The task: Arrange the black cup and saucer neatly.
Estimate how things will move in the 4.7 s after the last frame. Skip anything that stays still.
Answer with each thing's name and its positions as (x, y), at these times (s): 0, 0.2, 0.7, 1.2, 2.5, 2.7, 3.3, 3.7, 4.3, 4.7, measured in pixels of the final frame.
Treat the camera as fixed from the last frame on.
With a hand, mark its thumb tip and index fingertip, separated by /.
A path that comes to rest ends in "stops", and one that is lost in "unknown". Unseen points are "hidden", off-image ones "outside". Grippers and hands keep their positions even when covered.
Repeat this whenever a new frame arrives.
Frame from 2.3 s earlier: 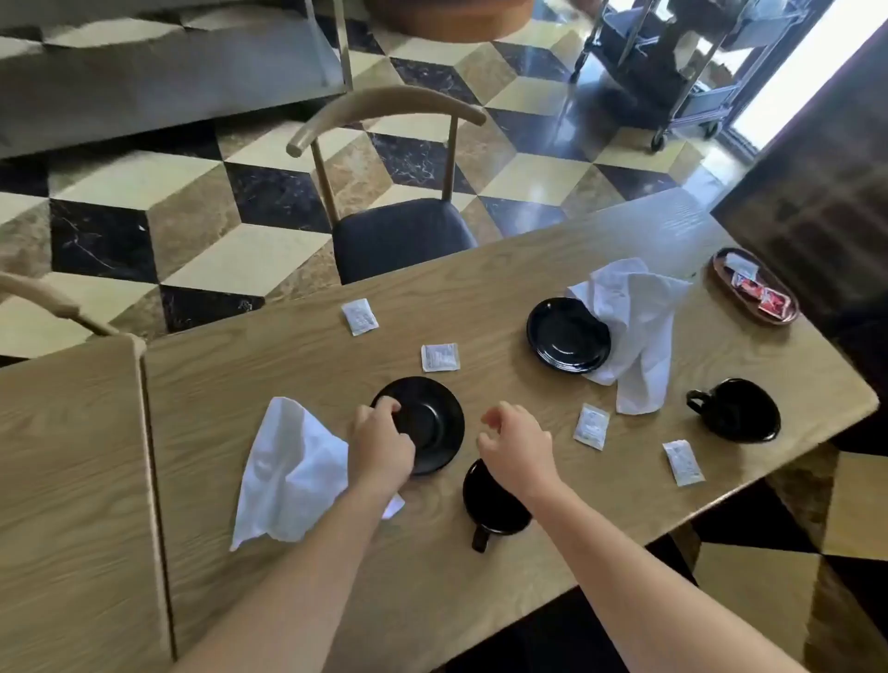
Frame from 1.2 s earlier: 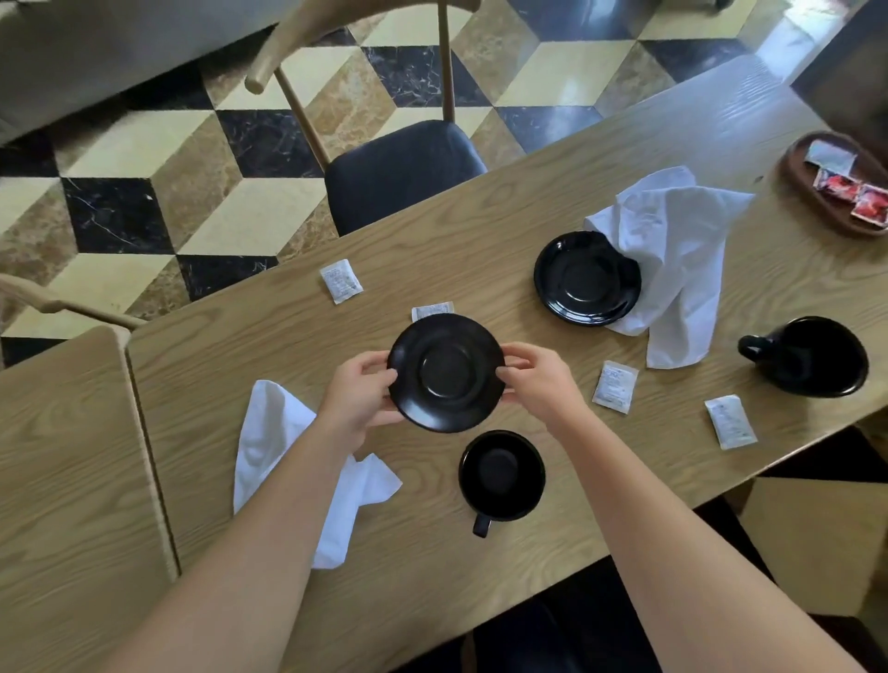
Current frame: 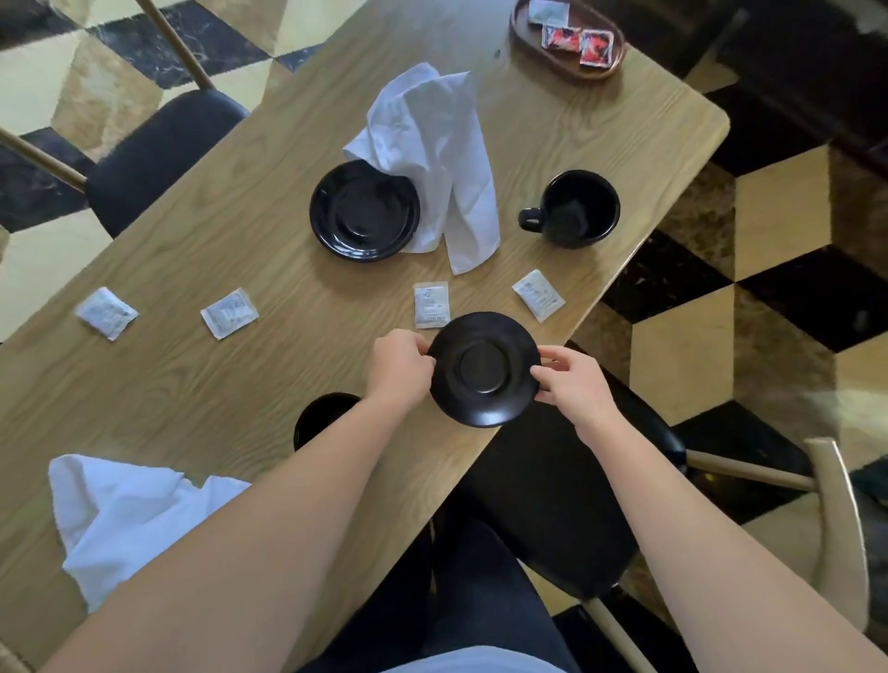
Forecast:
matte black saucer: (483, 369) (480, 363) (475, 371) (468, 372) stops
glossy black saucer: (364, 210) (364, 210) (364, 210) (364, 210) (243, 202) (225, 191) stops
left hand: (423, 362)/(432, 370) (425, 350)/(433, 351) (417, 358)/(421, 360) (394, 320)/(387, 334) (214, 244)/(199, 236) (196, 233)/(182, 226) (198, 234)/(189, 226) (379, 324)/(381, 319) (420, 358)/(418, 366) (286, 452)/(271, 448)
right hand: (534, 367)/(531, 347) (530, 363)/(528, 344) (523, 369)/(518, 351) (497, 304)/(503, 300) (303, 192)/(297, 193) (288, 182)/(282, 180) (280, 185)/(282, 177) (424, 279)/(424, 278) (485, 334)/(484, 328) (372, 414)/(383, 386)

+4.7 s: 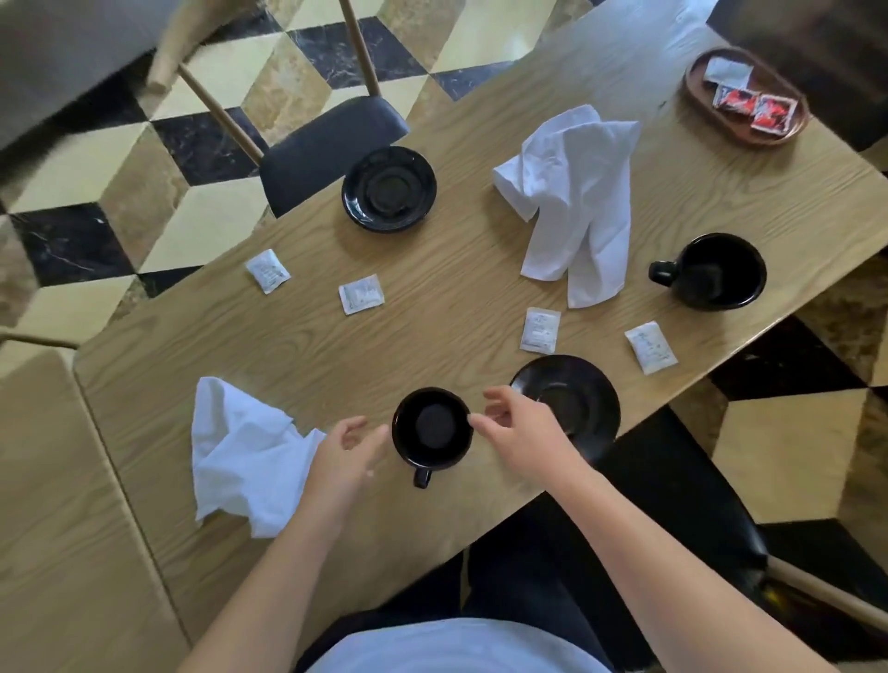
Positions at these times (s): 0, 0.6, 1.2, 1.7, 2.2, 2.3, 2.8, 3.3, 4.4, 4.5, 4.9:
black cup: (431, 427) (424, 437) (431, 462) (477, 455) (568, 420) (569, 418) (567, 411) (566, 408) stops
black cup: (719, 272) (719, 272) (719, 272) (719, 272) (719, 272) (719, 272) (719, 272) (719, 272) (714, 274) (710, 273) (623, 241)
left hand: (385, 427)/(370, 420) (415, 404)/(429, 393) (412, 481)/(411, 448) (447, 463)/(451, 431) (537, 422)/(540, 400) (540, 417)/(542, 396) (540, 412)/(540, 391) (545, 412)/(537, 392) (688, 265)/(670, 262) (687, 264)/(666, 263) (592, 240)/(584, 245)
right hand: (469, 416)/(481, 394) (454, 415)/(451, 409) (456, 465)/(469, 409) (511, 459)/(499, 417) (606, 430)/(594, 389) (608, 428)/(596, 387) (607, 415)/(595, 375) (602, 411)/(593, 373) (741, 282)/(748, 274) (738, 280)/(740, 272) (651, 246)/(648, 236)

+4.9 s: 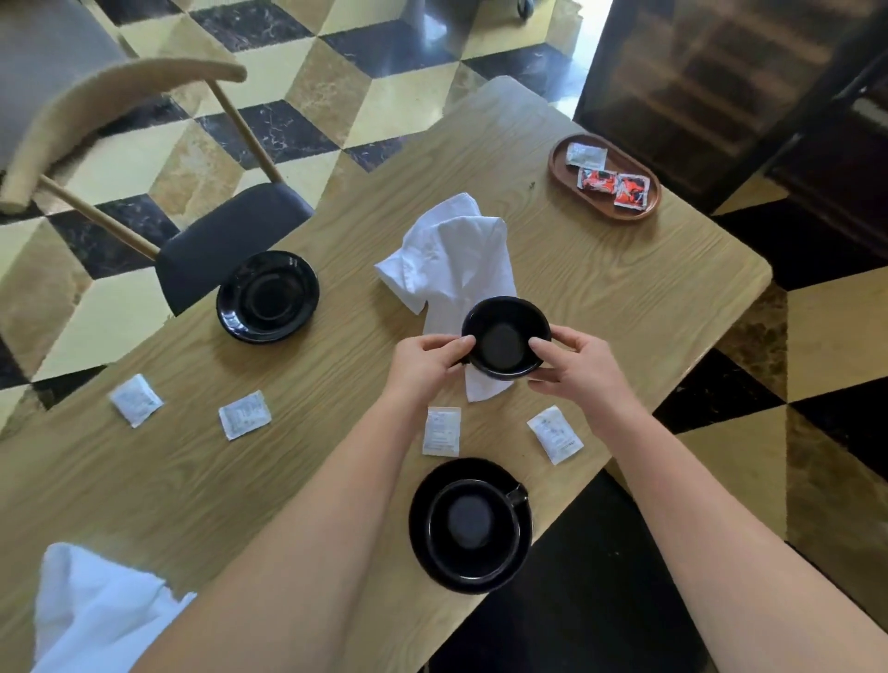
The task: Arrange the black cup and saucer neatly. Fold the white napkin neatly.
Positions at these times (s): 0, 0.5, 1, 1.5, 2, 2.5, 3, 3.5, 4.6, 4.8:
black cup: (505, 337) (306, 310) (249, 279) (254, 282) stops
white cloth napkin: (94, 611) (94, 611) (94, 611) (94, 611) (94, 611) (94, 611) (94, 611) (212, 565) (150, 518) (116, 500)
left hand: (473, 341)/(469, 343) (275, 323)/(274, 336) (228, 293)/(226, 300) (232, 295)/(231, 296) (232, 298)/(234, 297) (233, 296)/(230, 298) (81, 512)/(106, 498) outside outside outside
right hand: (530, 343)/(530, 329) (335, 310)/(332, 301) (281, 271)/(267, 269) (286, 272)/(267, 273) (281, 271)/(272, 270) (280, 272)/(276, 270) (259, 424)/(257, 420) (172, 669)/(173, 626) outside outside

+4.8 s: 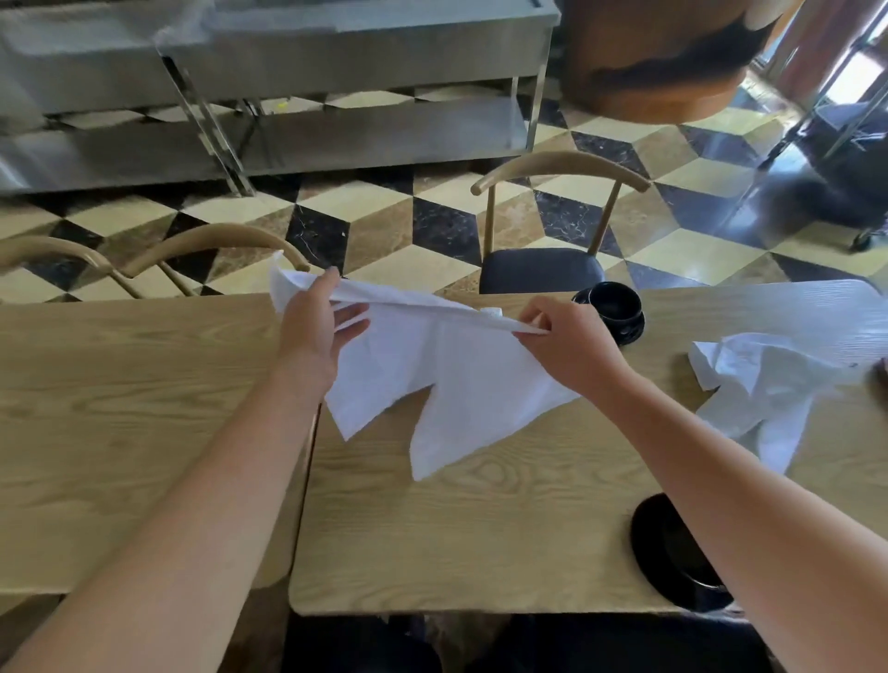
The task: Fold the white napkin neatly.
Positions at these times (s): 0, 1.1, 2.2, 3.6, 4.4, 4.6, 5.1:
white cloth napkin: (436, 365) (412, 469) (425, 497) (444, 421) (444, 448) stops
left hand: (337, 272)/(344, 279) (293, 552)/(315, 550) (416, 617)/(423, 624) (335, 471)/(319, 456) (338, 438)/(331, 437) (339, 415)/(330, 415) (352, 410)/(344, 414)
right hand: (523, 330)/(522, 331) (530, 563)/(515, 554) (441, 418)/(448, 388) (558, 440)/(571, 437) (541, 428)/(557, 425) (535, 416)/(547, 421) (543, 422)/(561, 426)

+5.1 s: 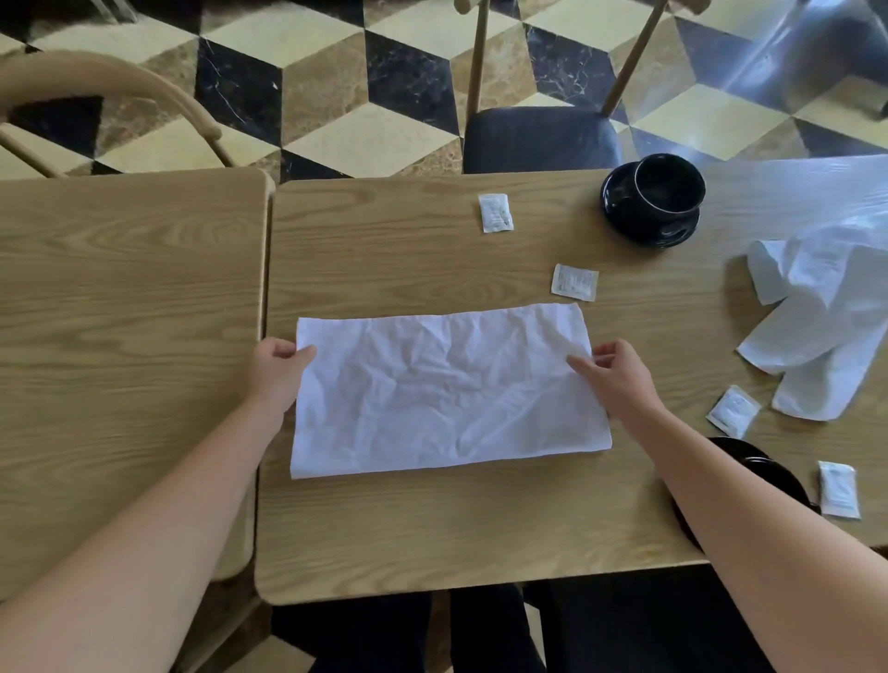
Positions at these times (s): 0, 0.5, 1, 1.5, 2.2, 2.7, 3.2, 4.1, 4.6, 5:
white cloth napkin: (447, 390) (450, 411) (437, 417) (433, 424) (434, 259) (459, 407) (459, 415) (462, 408) (472, 481) (478, 453)
left hand: (312, 347)/(301, 352) (333, 451)/(327, 461) (354, 370)/(348, 372) (382, 428)/(378, 432) (321, 226)/(329, 243) (383, 463)/(382, 478) (388, 388)/(385, 383) (391, 424)/(377, 443) (409, 554)/(405, 557) (402, 454)/(404, 474)
right hand: (570, 355)/(590, 357) (576, 485)/(578, 479) (430, 595)/(444, 642) (462, 396)/(484, 398) (527, 207)/(533, 233) (520, 478)/(537, 484) (518, 411)/(528, 426) (522, 449)/(546, 466) (553, 544)/(551, 544) (559, 460)/(561, 470)

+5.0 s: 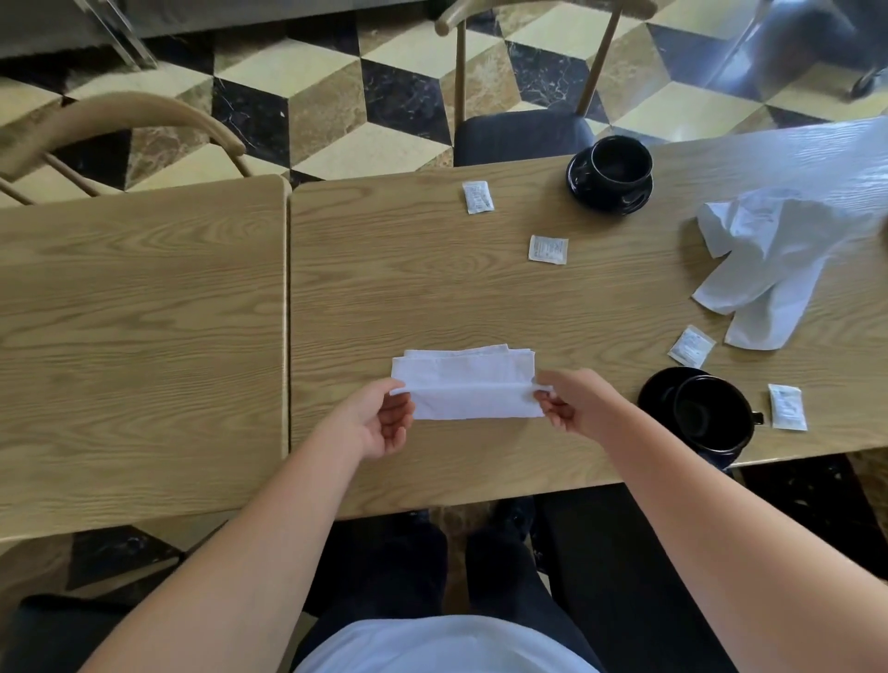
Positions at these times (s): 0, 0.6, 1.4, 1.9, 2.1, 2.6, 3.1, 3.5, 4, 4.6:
white cloth napkin: (468, 384) (463, 382) (470, 382) (467, 424) (467, 425) (471, 425) (469, 402) (469, 426) (469, 426) (469, 401)
left hand: (406, 389)/(407, 402) (389, 364)/(392, 377) (450, 391)/(445, 399) (437, 443)/(429, 458) (435, 414)/(427, 421) (446, 416)/(449, 425) (444, 433)/(450, 426) (413, 445)/(434, 418) (426, 433)/(420, 436) (429, 442)/(455, 421)
right hand: (536, 388)/(538, 395) (520, 359)/(539, 356) (500, 381)/(521, 403) (498, 445)/(516, 469) (492, 412)/(514, 431) (488, 426)/(489, 429) (490, 423)/(493, 426) (520, 434)/(507, 411) (493, 437)/(510, 447) (504, 435)/(483, 422)

